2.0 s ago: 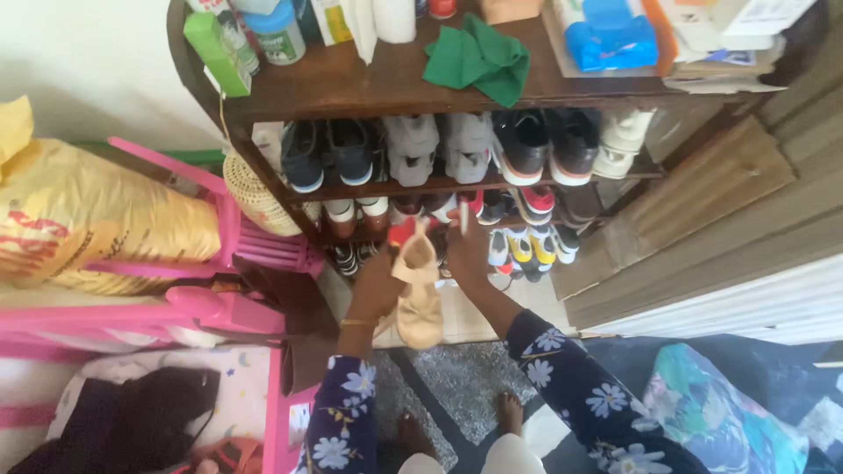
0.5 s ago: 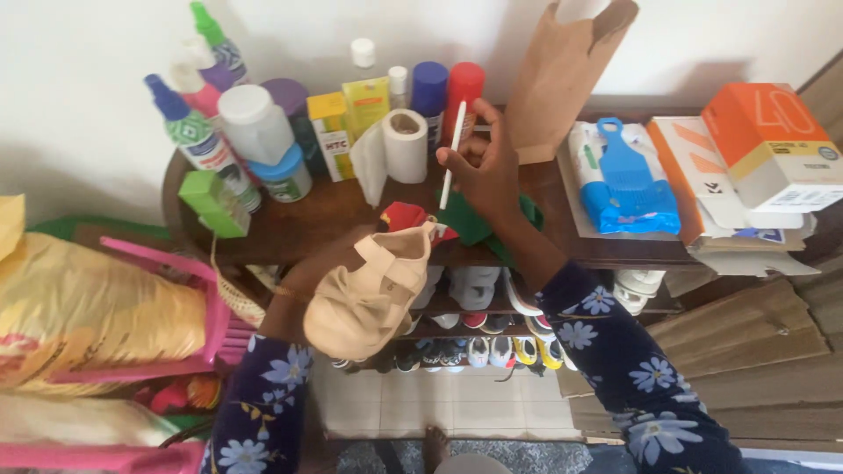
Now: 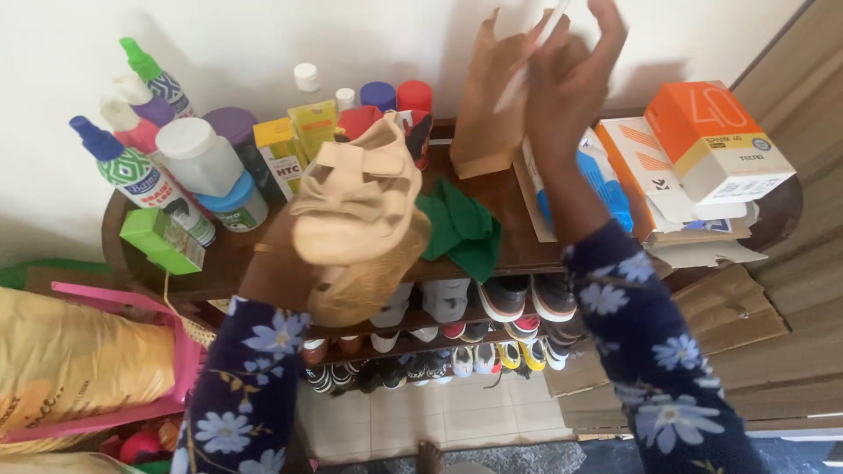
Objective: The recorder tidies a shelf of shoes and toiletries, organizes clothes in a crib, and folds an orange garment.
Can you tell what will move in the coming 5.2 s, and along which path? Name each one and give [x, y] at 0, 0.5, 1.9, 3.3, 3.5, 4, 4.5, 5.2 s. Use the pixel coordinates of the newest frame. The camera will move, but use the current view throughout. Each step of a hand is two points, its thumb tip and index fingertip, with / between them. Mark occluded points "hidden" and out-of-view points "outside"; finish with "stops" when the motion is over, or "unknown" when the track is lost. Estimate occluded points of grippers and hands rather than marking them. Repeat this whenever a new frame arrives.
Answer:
pair of beige baby sandals: [361, 217] [389, 227] [393, 244] [399, 439] [393, 465] [491, 462] outside outside
small red and black fabric item: [369, 122] [380, 141] [366, 165] [437, 347] [447, 416] outside outside outside
left hand: [356, 229]/[370, 220] [370, 211]/[382, 201] [393, 202]/[403, 193] [404, 405]/[370, 349] [400, 440]/[375, 393] [496, 473]/[476, 412] outside outside
right hand: [537, 51]/outside [523, 33]/[508, 12] [518, 8]/[521, 14] [429, 322]/[446, 323] [444, 380]/[454, 371] [518, 439]/[511, 424] outside outside

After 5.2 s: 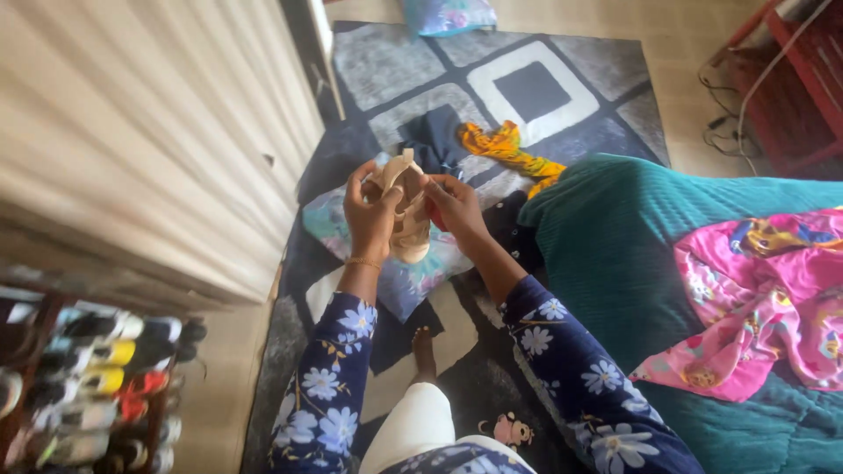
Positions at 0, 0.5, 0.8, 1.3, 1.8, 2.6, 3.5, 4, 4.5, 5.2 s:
pair of beige baby sandals: [403, 207] outside outside outside outside outside outside outside outside outside
small red and black fabric item: [436, 217] [537, 130] hidden hidden hidden hidden outside outside outside outside
left hand: [396, 192]/[375, 167] [502, 101]/[491, 78] [540, 69]/[533, 45] outside outside outside outside outside outside outside
right hand: [427, 181]/[420, 187] [538, 89]/[530, 97] [577, 57]/[570, 66] outside outside outside outside outside outside outside

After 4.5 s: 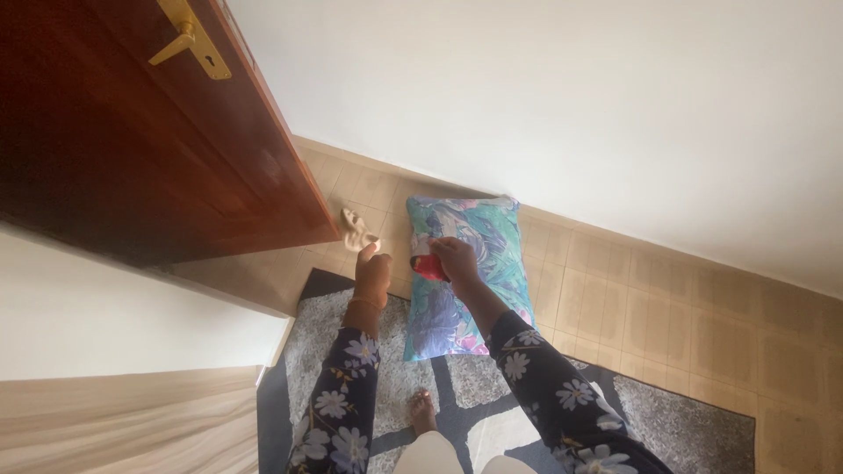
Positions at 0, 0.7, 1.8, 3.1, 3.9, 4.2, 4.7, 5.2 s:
small red and black fabric item: [428, 267] [412, 261] [352, 336] [408, 299] [395, 236] [353, 203] [328, 242] [274, 192]
reddish-brown wooden door: [151, 132] [151, 132] [151, 132] [151, 132] [151, 132] [213, 158] [229, 133] [161, 151]
left hand: [387, 256]/[376, 244] [400, 250]/[403, 242] [313, 361]/[305, 359] [381, 316]/[351, 313] [364, 301]/[325, 274] [343, 303]/[305, 279] [326, 285]/[291, 268] [304, 282]/[271, 270]
right hand: [430, 241]/[430, 248] [410, 250]/[407, 236] [344, 324]/[341, 324] [405, 286]/[400, 279] [384, 229]/[385, 223] [348, 204]/[335, 188] [297, 233]/[304, 226] [240, 194]/[210, 147]

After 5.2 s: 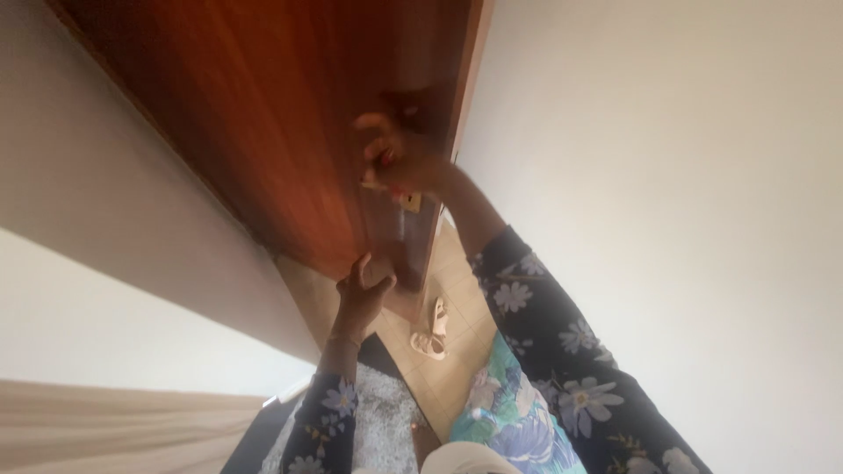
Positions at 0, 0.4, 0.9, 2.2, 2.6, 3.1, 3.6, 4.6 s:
small red and black fabric item: [394, 188] [401, 150] [378, 242] outside outside outside outside hidden
reddish-brown wooden door: [310, 118] [368, 294] [368, 294] [368, 294] [368, 294] [368, 294] [368, 294] hidden
left hand: [393, 277]/[366, 254] [391, 263]/[360, 238] [364, 268]/[308, 265] outside outside outside outside unknown
right hand: [364, 183]/[351, 130] [373, 156]/[356, 104] [360, 236]/[345, 202] outside outside outside outside unknown

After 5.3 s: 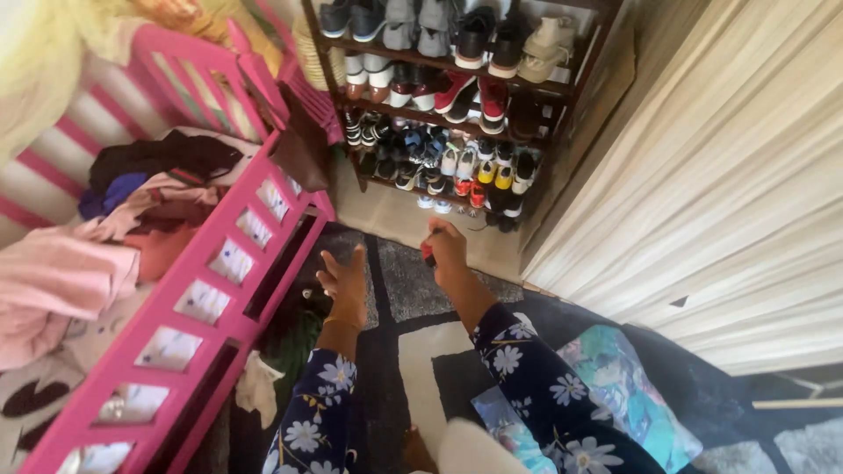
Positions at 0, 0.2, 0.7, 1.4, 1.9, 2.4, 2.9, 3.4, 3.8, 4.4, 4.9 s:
small red and black fabric item: [428, 249] [409, 213] [381, 98] outside outside hidden hidden hidden outside outside outside
left hand: [362, 246]/[323, 253] [381, 216]/[362, 209] [391, 109]/[380, 87] outside outside outside outside outside outside outside outside
right hand: [430, 239]/[428, 223] [417, 202]/[417, 187] [393, 83]/[395, 86] outside outside outside outside outside outside outside outside

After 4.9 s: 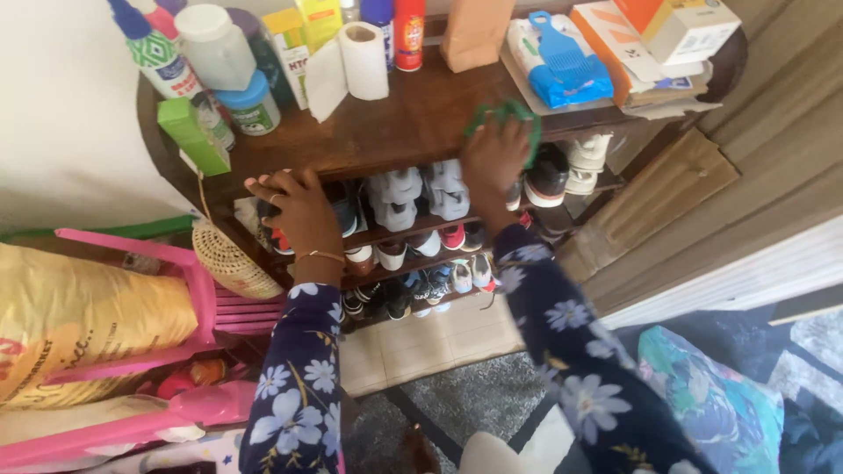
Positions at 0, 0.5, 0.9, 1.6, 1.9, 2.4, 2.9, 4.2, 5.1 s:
small red and black fabric item: [279, 238] hidden hidden hidden hidden [478, 334] [495, 320] hidden hidden
green cloth: [504, 128] [420, 144] [512, 131] [491, 262] [482, 302] [472, 302] [483, 294] [501, 291] [501, 251]
left hand: [302, 189]/[292, 175] [317, 199]/[293, 165] [409, 239]/[371, 193] [486, 264]/[461, 249] [465, 291]/[461, 286] [469, 309]/[455, 294] [470, 298]/[473, 291] [492, 276]/[473, 261] [493, 242]/[477, 219]
right hand: [475, 130]/[487, 113] [424, 174]/[396, 153] [511, 154]/[497, 141] [498, 237]/[480, 231] [478, 285]/[467, 266] [485, 313]/[482, 292] [500, 328]/[500, 310] [523, 237]/[543, 209] [507, 229]/[527, 201]

